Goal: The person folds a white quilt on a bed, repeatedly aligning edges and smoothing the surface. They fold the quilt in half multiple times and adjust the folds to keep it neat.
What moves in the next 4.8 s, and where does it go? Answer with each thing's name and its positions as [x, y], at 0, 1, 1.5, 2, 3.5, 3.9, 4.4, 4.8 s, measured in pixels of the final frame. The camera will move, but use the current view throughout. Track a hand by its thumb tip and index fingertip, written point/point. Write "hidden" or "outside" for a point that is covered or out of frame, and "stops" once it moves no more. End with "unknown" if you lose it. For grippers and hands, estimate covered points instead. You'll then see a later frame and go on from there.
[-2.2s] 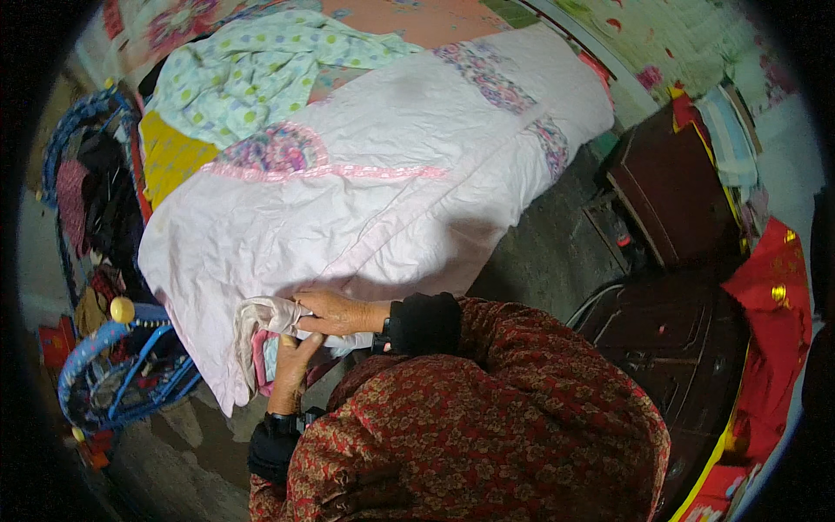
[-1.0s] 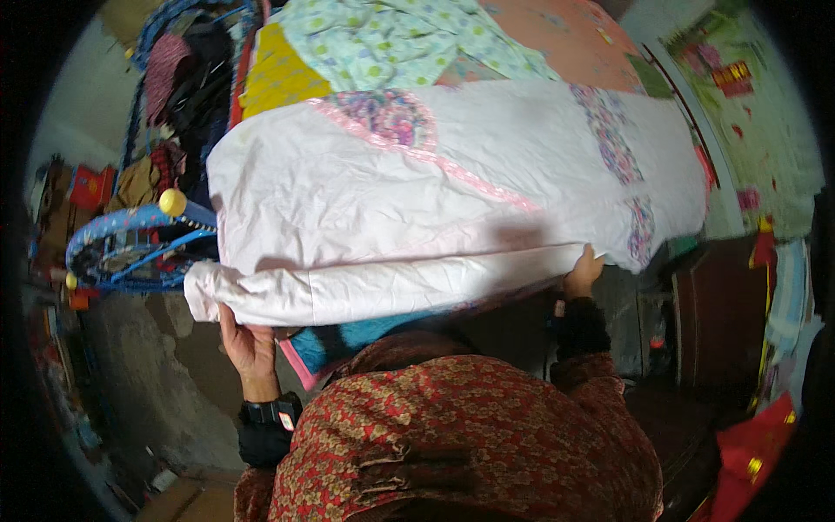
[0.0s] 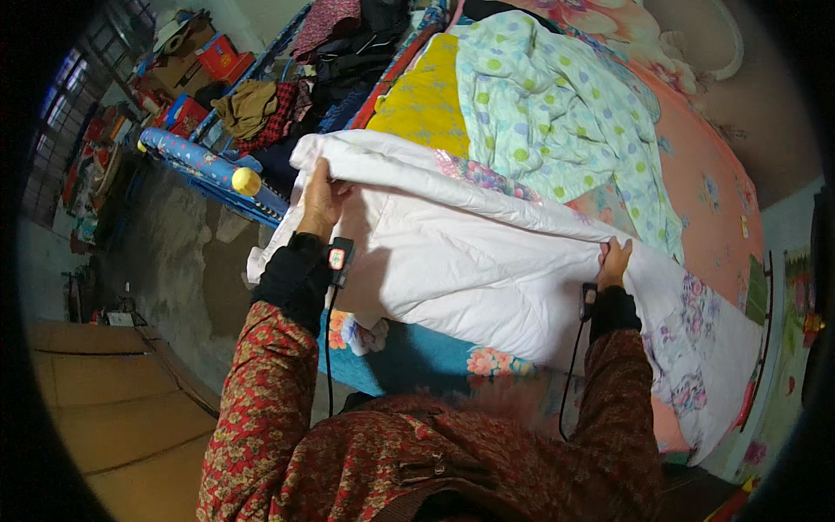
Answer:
white quilt with floral panels: [502, 261] [499, 280] [479, 323] [497, 334] [519, 324] [480, 326] stops
left hand: [320, 157]/[336, 158] [268, 251]/[270, 251] [266, 311]/[267, 308] [330, 215]/[322, 197] [325, 184]/[326, 173] [322, 299]/[323, 289] [307, 255]/[295, 244] [274, 243]/[274, 246]
right hand: [613, 238]/[625, 239] [539, 349]/[542, 331] [521, 406]/[520, 392] [503, 413]/[511, 397] [497, 446]/[502, 439] [522, 395]/[528, 384] [505, 390]/[515, 378] [504, 389]/[515, 379]

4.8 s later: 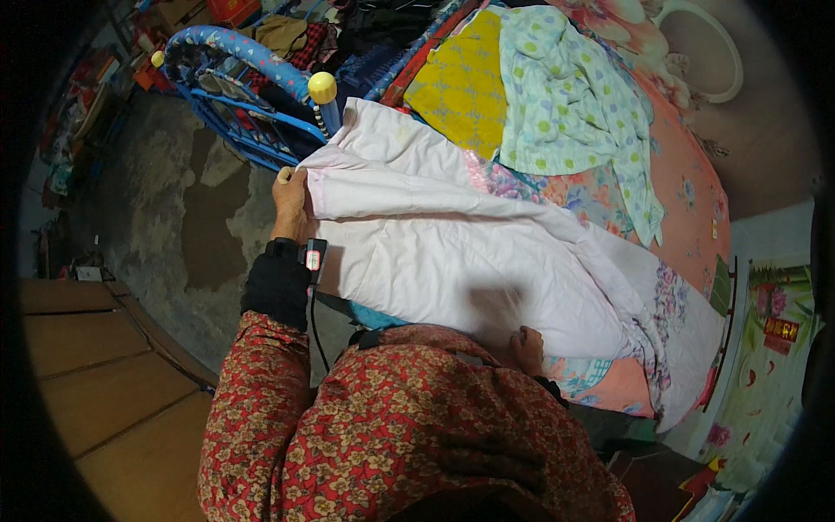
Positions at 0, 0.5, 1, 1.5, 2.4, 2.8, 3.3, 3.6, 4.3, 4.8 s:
white quilt with floral panels: [509, 261] [509, 263] [504, 264] [499, 259] [505, 256] [505, 258] [477, 241] [481, 243] [526, 257] [526, 257]
left hand: [309, 169]/[307, 173] [342, 199]/[337, 192] [430, 260]/[438, 245] [324, 225]/[321, 190] [331, 164]/[335, 169] [318, 164]/[319, 169] [275, 231]/[284, 232] [289, 234]/[289, 239] [352, 260]/[354, 229] [348, 253]/[349, 224]
right hand: [514, 335]/[522, 327] [516, 332]/[524, 323] [456, 280]/[463, 250] [499, 270]/[480, 244] [470, 300]/[486, 280] [472, 313]/[487, 291] [476, 312]/[490, 288] [477, 312]/[492, 290] [467, 335]/[483, 319] [446, 378]/[455, 373]

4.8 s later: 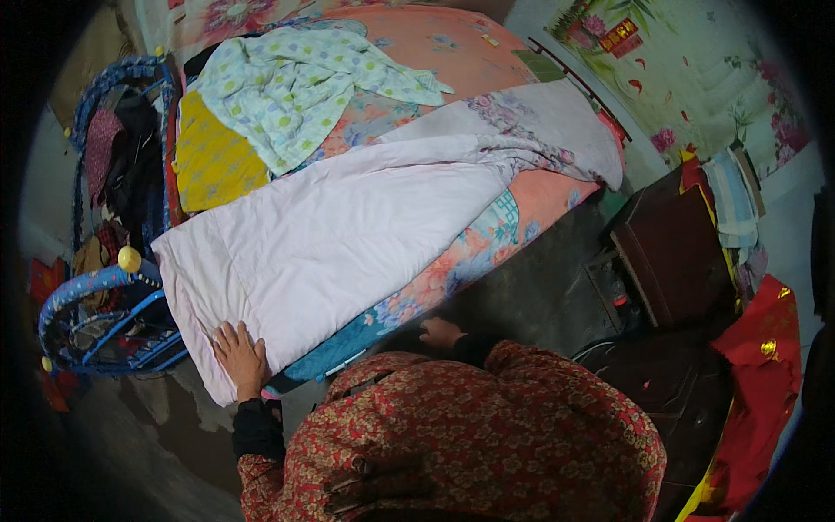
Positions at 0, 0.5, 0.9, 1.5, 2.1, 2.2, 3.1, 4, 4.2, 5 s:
white quilt with floral panels: [385, 215] [385, 215] [385, 215] [385, 215] [385, 215] [385, 215] [434, 209] [427, 217] [429, 217] [427, 197]
left hand: [259, 342]/[238, 324] [355, 301]/[334, 284] [349, 302]/[326, 283] [352, 309]/[329, 288] [357, 269]/[344, 268] [368, 256]/[354, 256] [384, 224]/[362, 231] [389, 222]/[366, 231] [389, 222]/[366, 229] [357, 174]/[344, 165]
right hand: [420, 338]/[423, 328] [478, 327]/[481, 324] [519, 324]/[522, 322] [530, 270]/[530, 268] [552, 188]/[543, 194] [555, 179]/[544, 186] [506, 88]/[507, 84] [450, 109]/[448, 103] [454, 117]/[453, 112] [473, 116]/[470, 113]

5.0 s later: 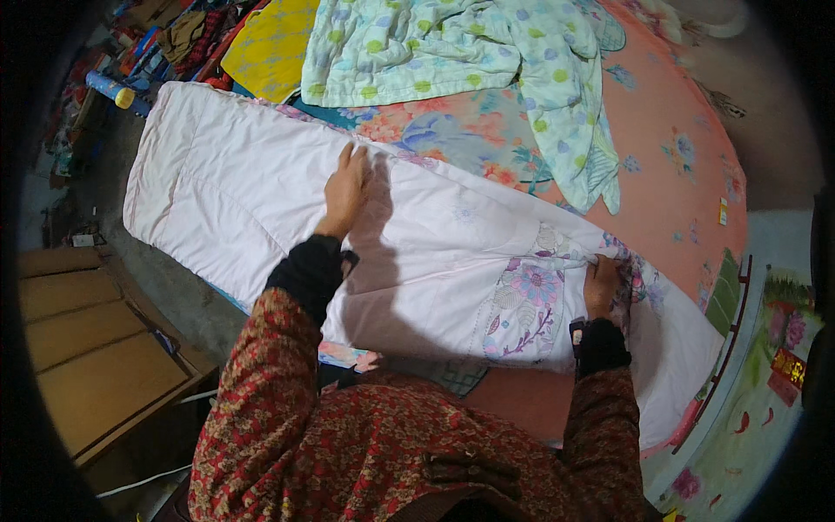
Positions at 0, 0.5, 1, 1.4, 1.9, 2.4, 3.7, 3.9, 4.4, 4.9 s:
left hand: [366, 176]/[362, 153] [373, 153]/[370, 145] [368, 267]/[354, 237] [372, 263]/[358, 234] [376, 259]/[362, 228] [287, 275]/[275, 252] [399, 358]/[400, 341] [406, 368]/[414, 341] [405, 377]/[411, 340] [423, 380]/[422, 355]
right hand: [593, 264]/[596, 256] [594, 245]/[601, 235] [516, 304]/[536, 281] [518, 299]/[535, 276] [502, 358]/[519, 340] [477, 384]/[499, 365] [482, 410]/[496, 395] [493, 431]/[502, 423] [497, 444]/[503, 437] [526, 426]/[532, 418]

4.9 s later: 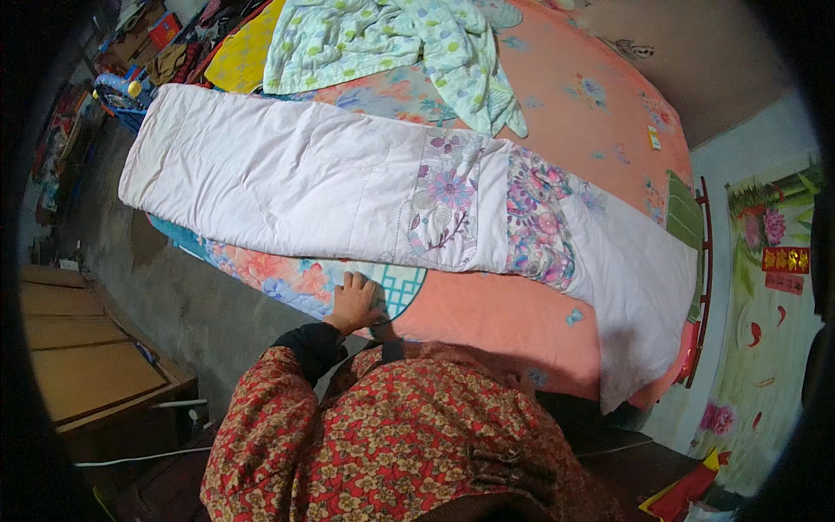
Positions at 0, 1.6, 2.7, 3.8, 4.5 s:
white quilt with floral panels: [437, 196] [534, 226] [469, 217] [468, 219] [506, 200]
left hand: [376, 312]/[371, 285] [435, 314]/[432, 274] [446, 309]/[440, 283] [465, 278]/[470, 294] [496, 262]/[491, 238]
right hand: [505, 375]/[511, 368] [709, 281]/[705, 278] [664, 325]/[658, 331] [666, 327]/[668, 325] [653, 330]/[654, 331]

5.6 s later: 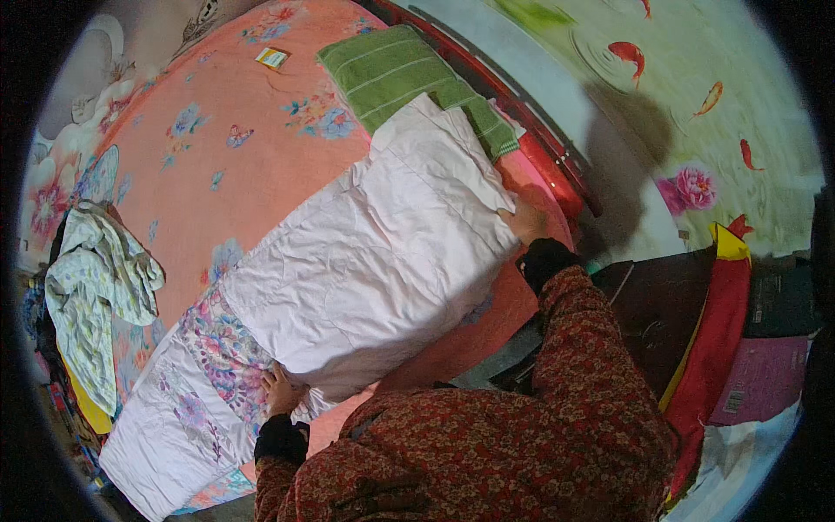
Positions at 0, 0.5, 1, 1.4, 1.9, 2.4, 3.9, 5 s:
left hand: [308, 389]/[272, 362] [307, 391]/[270, 363] [311, 392]/[274, 366] [311, 392]/[272, 367] [311, 370]/[271, 350] stops
right hand: [502, 210]/[514, 198] [510, 192]/[519, 174] [442, 155]/[438, 134] [446, 143]/[447, 131] [454, 131]/[460, 111] [486, 190]/[487, 194] [513, 198]/[523, 193] [406, 135]/[408, 130]

